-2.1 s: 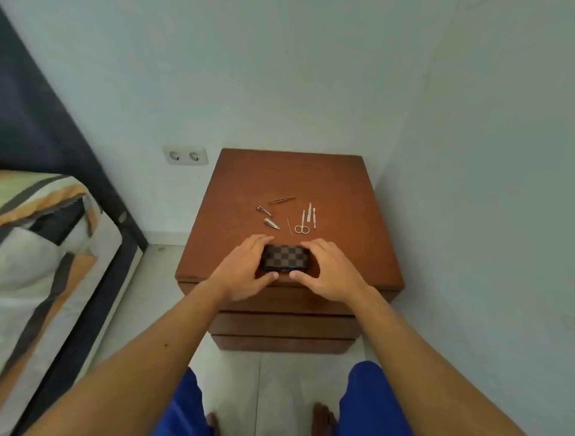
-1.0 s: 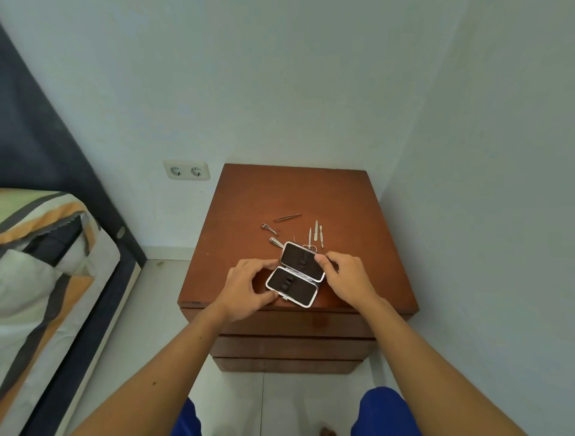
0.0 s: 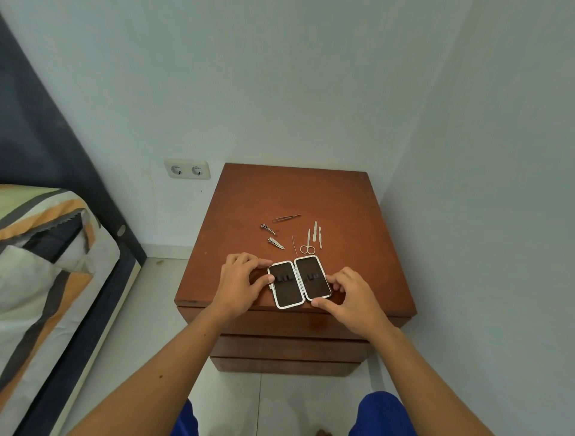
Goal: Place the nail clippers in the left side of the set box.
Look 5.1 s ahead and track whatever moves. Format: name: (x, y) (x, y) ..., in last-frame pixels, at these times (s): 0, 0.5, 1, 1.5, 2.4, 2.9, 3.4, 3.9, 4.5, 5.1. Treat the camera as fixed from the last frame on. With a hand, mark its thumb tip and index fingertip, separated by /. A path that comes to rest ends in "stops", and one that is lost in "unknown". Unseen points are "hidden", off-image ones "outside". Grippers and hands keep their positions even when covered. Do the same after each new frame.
checkered manicure case: (299, 281) (298, 281) (288, 279) stops
wide silver nail clipper: (276, 244) (276, 244) (276, 244) (274, 242) (271, 247) (268, 269) stops
slim silver nail clipper: (269, 229) (269, 229) (269, 229) (269, 229) (269, 229) (269, 229) (269, 229) (269, 229) (267, 227) (281, 239)
left hand: (272, 274)/(271, 261) (285, 309)/(271, 259) (269, 302)/(261, 256) (270, 300)/(260, 253) stops
right hand: (313, 302)/(321, 280) (315, 299)/(316, 256) (298, 298)/(308, 261) (277, 243)/(273, 235) (269, 245)/(271, 238) (265, 264)/(264, 257) (265, 282)/(267, 261) (264, 279)/(266, 260) (260, 228)/(264, 222) (272, 241)/(274, 230)

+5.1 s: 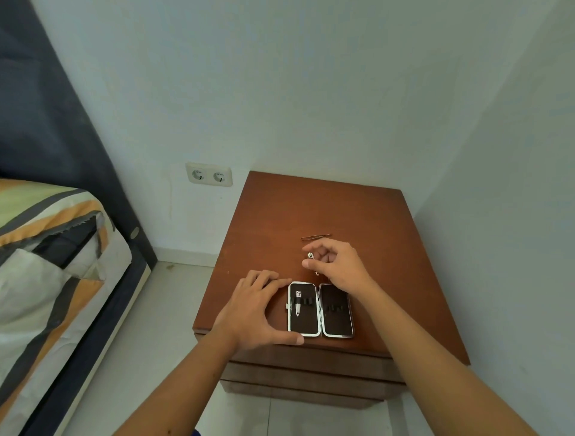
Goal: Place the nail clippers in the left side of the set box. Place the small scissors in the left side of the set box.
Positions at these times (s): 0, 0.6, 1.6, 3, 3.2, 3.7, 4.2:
slim silver nail clipper: (313, 263) (312, 287) (311, 302) stops
right hand: (303, 264)/(305, 252) (302, 288)/(308, 276) (307, 313)/(309, 287) (318, 239)/(315, 230) (321, 239)/(320, 230) (336, 272)/(342, 247) (336, 270)/(339, 246)

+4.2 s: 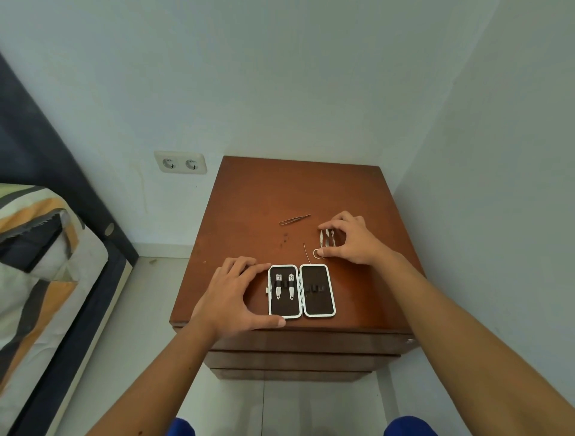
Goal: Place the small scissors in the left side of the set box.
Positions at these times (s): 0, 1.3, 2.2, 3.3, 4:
small silver scissors: (321, 246) (297, 317) (288, 313) (286, 297) (288, 296)
left hand: (285, 319)/(270, 262) (272, 299)/(270, 262) stops
right hand: (316, 251)/(318, 227) (299, 324)/(293, 292) (284, 330)/(285, 292) (284, 306)/(286, 290) (291, 293)/(291, 282)

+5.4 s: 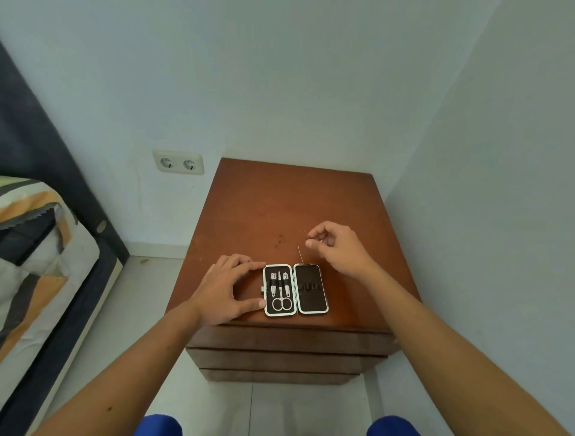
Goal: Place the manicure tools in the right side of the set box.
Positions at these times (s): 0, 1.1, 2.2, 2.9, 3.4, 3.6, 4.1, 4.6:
metal tweezers: (317, 238) (309, 265) (309, 284) (310, 289) stops
right hand: (308, 243)/(310, 240) (308, 261)/(304, 244) (309, 296)/(304, 263) (320, 257)/(320, 249) (318, 243)/(325, 219) (317, 241)/(321, 223) (311, 239)/(311, 224) (313, 241)/(307, 235)

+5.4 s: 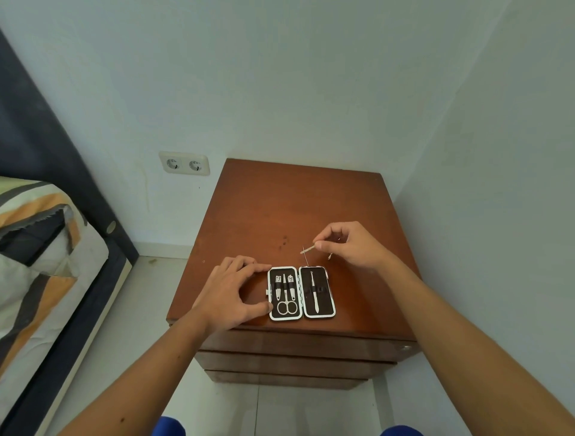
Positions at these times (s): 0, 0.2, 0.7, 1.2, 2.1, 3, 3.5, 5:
flat metal nail file: (311, 248) (313, 255) (309, 265) (305, 265) (306, 283) (306, 294) stops
metal cuticle pusher: (332, 251) (332, 251) (332, 251) (332, 251) (332, 251) (332, 251) (332, 251) (323, 259)
right hand: (316, 245)/(316, 244) (318, 254)/(313, 248) (312, 261)/(307, 259) (305, 269)/(302, 249) (304, 284)/(300, 259) (309, 306)/(303, 279) (333, 256)/(339, 235) (320, 275)/(318, 245)

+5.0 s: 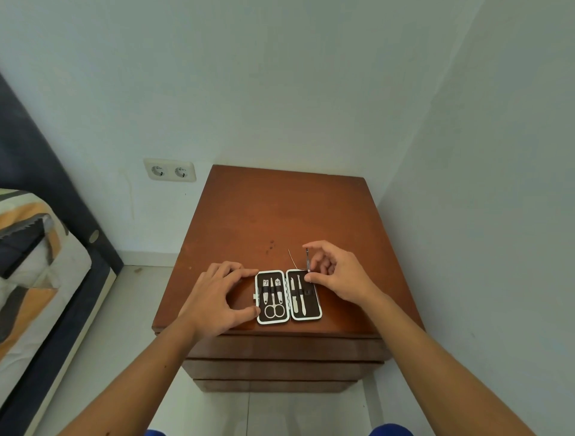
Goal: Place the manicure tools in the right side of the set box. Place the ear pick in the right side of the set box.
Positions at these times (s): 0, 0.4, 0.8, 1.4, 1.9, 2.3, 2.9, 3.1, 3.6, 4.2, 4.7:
metal cuticle pusher: (307, 262) (308, 268) (310, 278) (312, 286) (313, 295) (313, 294) (313, 299) stops
thin metal ear pick: (292, 259) (292, 259) (292, 259) (292, 259) (292, 259) (292, 259) (292, 259) (292, 259) (287, 258) (307, 259) (305, 278)
right hand: (306, 278)/(304, 248) (305, 282)/(303, 252) (305, 282)/(304, 260) (310, 296)/(306, 266) (313, 304)/(309, 282) (311, 308)/(306, 272) (308, 284)/(306, 266) (297, 262)/(297, 259) (286, 250)/(287, 252) (307, 249)/(303, 243) (304, 265)/(305, 261)

